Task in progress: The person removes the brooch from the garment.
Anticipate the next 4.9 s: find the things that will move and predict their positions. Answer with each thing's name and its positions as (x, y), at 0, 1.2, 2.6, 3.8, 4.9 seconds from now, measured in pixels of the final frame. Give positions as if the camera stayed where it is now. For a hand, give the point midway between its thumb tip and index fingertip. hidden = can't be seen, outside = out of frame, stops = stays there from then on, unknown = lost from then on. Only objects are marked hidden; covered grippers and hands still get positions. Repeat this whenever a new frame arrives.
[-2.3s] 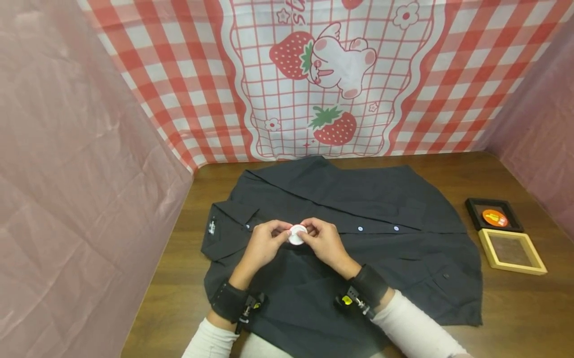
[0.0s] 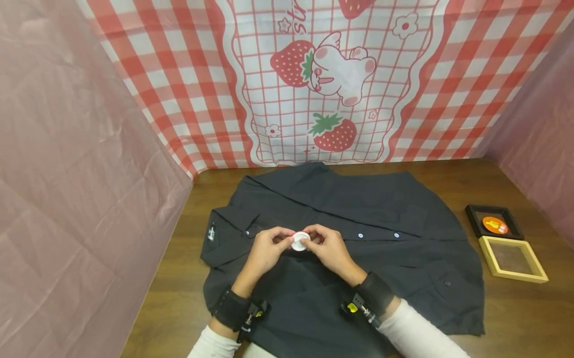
round red brooch with white back: (300, 241) (302, 244) (305, 248) (314, 251) (332, 246)
left hand: (300, 236) (303, 237) (309, 245) (301, 241) (299, 242)
right hand: (307, 236) (307, 240) (310, 249) (316, 252) (333, 247)

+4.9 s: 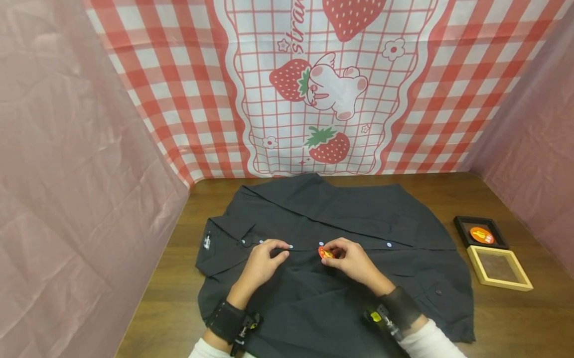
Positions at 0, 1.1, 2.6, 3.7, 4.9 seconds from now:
round red brooch with white back: (326, 254) (355, 248) (388, 242) (413, 243) (451, 247)
right hand: (328, 255) (356, 248) (388, 241) (412, 243) (449, 247)

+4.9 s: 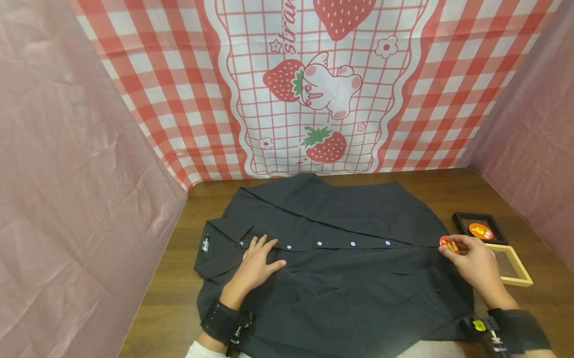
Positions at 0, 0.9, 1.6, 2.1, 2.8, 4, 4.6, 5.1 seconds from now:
round red brooch with white back: (449, 245) (470, 246) (481, 250) (485, 253) (490, 255) stops
right hand: (447, 244) (469, 245) (483, 247) (487, 251) (492, 255) (490, 257) (483, 247) (461, 241)

